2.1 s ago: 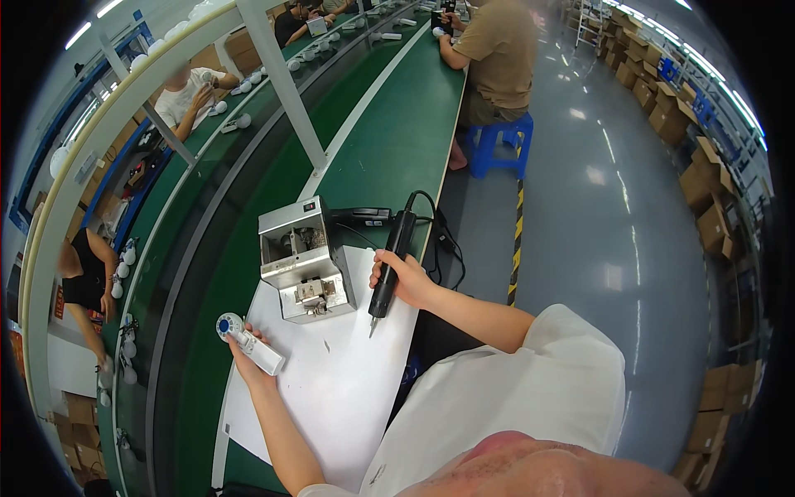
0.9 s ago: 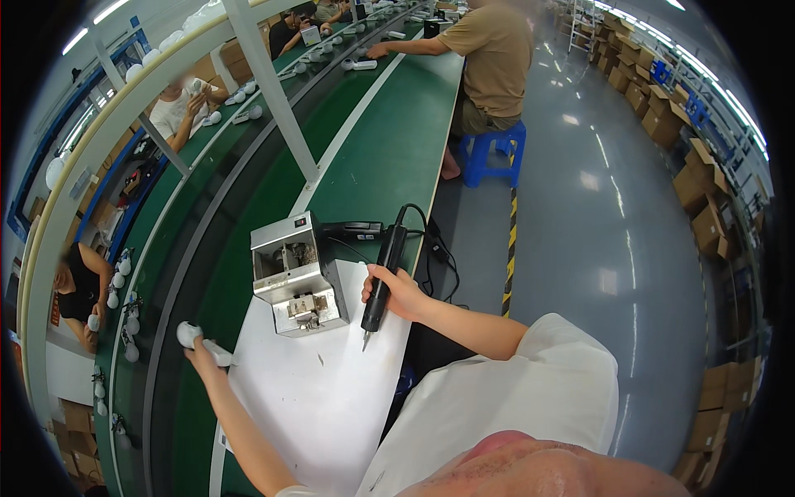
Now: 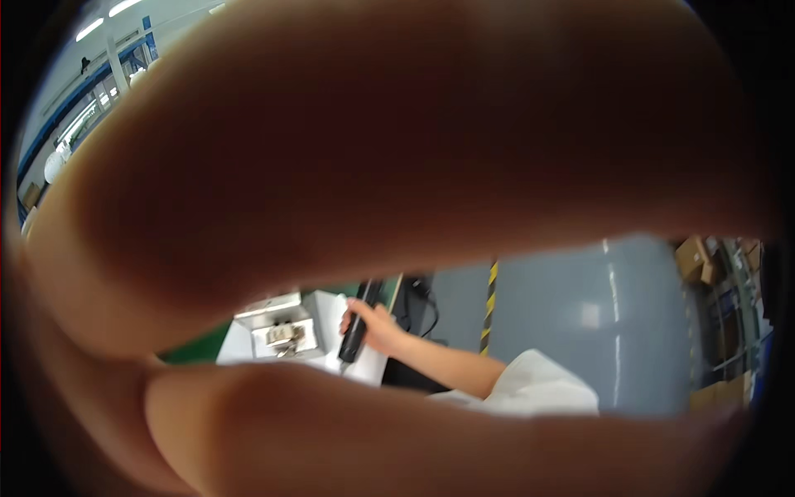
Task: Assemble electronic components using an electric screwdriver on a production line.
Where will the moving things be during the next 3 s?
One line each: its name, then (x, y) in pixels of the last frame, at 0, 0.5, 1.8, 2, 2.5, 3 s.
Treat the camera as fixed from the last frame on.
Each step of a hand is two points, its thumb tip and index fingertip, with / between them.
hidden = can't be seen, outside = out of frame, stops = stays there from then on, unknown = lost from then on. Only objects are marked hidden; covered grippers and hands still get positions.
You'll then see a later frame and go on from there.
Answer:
left hand: (115, 314)/(131, 261) (65, 258)/(76, 201) (249, 390)/(263, 366) (265, 390)/(277, 371) (353, 387)/(362, 381) (352, 387)/(364, 382)

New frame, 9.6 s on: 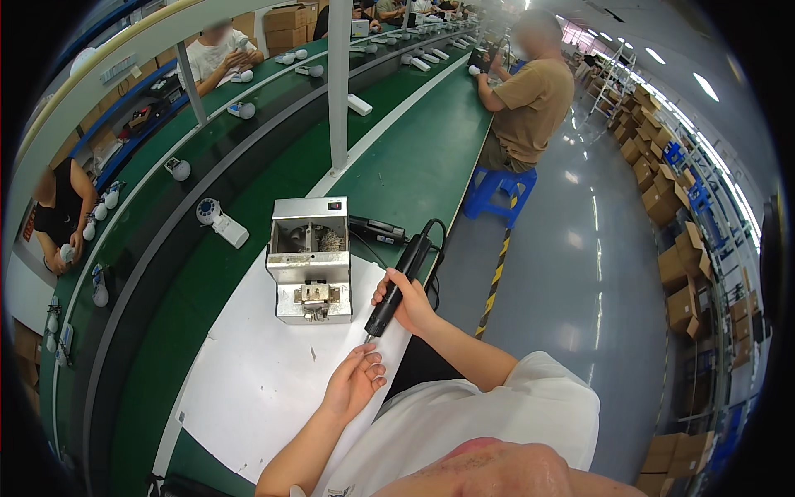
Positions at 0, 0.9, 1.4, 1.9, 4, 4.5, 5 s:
white handheld fan with blue hub: (222, 222) (222, 222) (202, 261) (164, 374) stops
left hand: (359, 354)/(373, 346) (214, 281)/(208, 271) (214, 285)/(198, 272) (231, 283)/(232, 277) unknown

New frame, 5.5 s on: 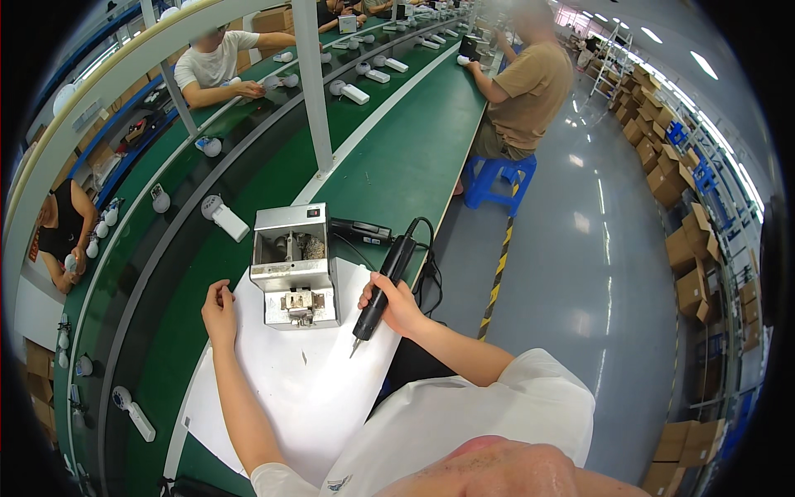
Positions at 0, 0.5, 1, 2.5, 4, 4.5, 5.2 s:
black electric screwdriver: (384, 288) hidden hidden (292, 310) (293, 300) (261, 334) (271, 317)
white handheld fan with blue hub: (225, 217) (212, 233) (191, 255) (227, 377) (227, 375) (232, 378) (224, 378)
left hand: (226, 291)/(229, 286) (233, 254)/(224, 238) (198, 253)/(181, 258) (250, 340)/(263, 325) (248, 344)/(271, 327) (245, 345)/(266, 325) (242, 337)/(257, 323)

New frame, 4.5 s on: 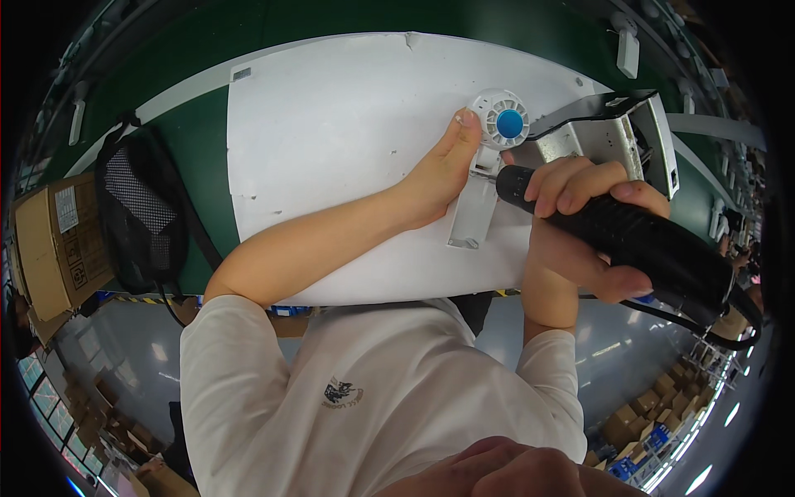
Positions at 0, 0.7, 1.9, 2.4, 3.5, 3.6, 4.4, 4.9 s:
black electric screwdriver: (615, 232) (656, 268) (659, 320) (659, 313) (651, 337) (652, 336) (497, 212) (427, 188)
white handheld fan with blue hub: (484, 168) (471, 150) (163, 35) stops
black bag with mesh pocket: (140, 211) (140, 211) (112, 254) (114, 249) (129, 234) (127, 232) (125, 227) (128, 221)
left hand: (468, 111)/(504, 127) (482, 102)/(493, 107) (156, 203)/(148, 193) (144, 187)/(127, 179) (154, 184)/(136, 171) (145, 188)/(130, 171) (95, 223)/(92, 213) (97, 219)/(94, 209)
right hand: (642, 322)/(626, 185) (670, 342)/(662, 217) (673, 295)/(650, 223) (667, 282)/(642, 204) (664, 296)/(635, 219) (663, 293)/(635, 215) (485, 144)/(471, 133) (431, 139)/(497, 169)

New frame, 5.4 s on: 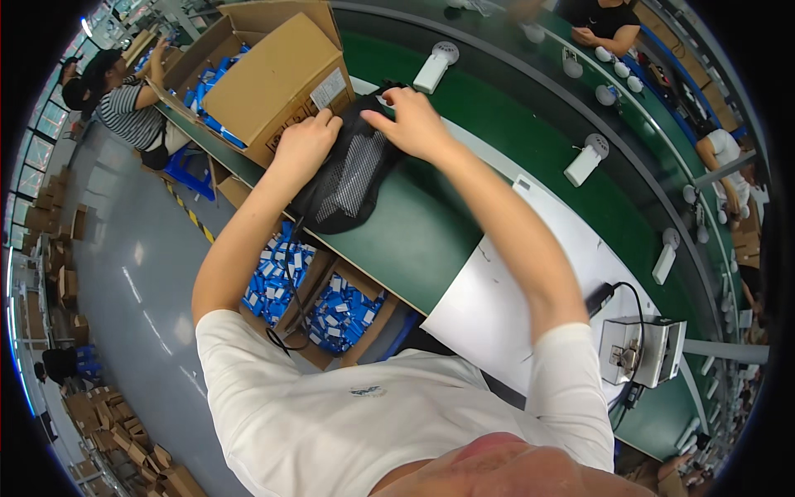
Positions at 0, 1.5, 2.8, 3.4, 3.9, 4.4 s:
black electric screwdriver: (598, 299) (677, 410) (648, 349) (659, 350) (667, 379) (648, 360)
white handheld fan with blue hub: (586, 159) (568, 296) (564, 323) (559, 320) (558, 325) (562, 331)
black bag with mesh pocket: (350, 168) (368, 176) stops
left hand: (328, 132)/(329, 127) (607, 299)/(606, 294) (598, 300)/(598, 303) (598, 305)/(598, 308) stops
right hand: (372, 112)/(391, 99) (683, 439)/(709, 393) (655, 393)/(664, 342) (657, 398)/(660, 338) (677, 406)/(685, 356) (651, 410)/(659, 351)

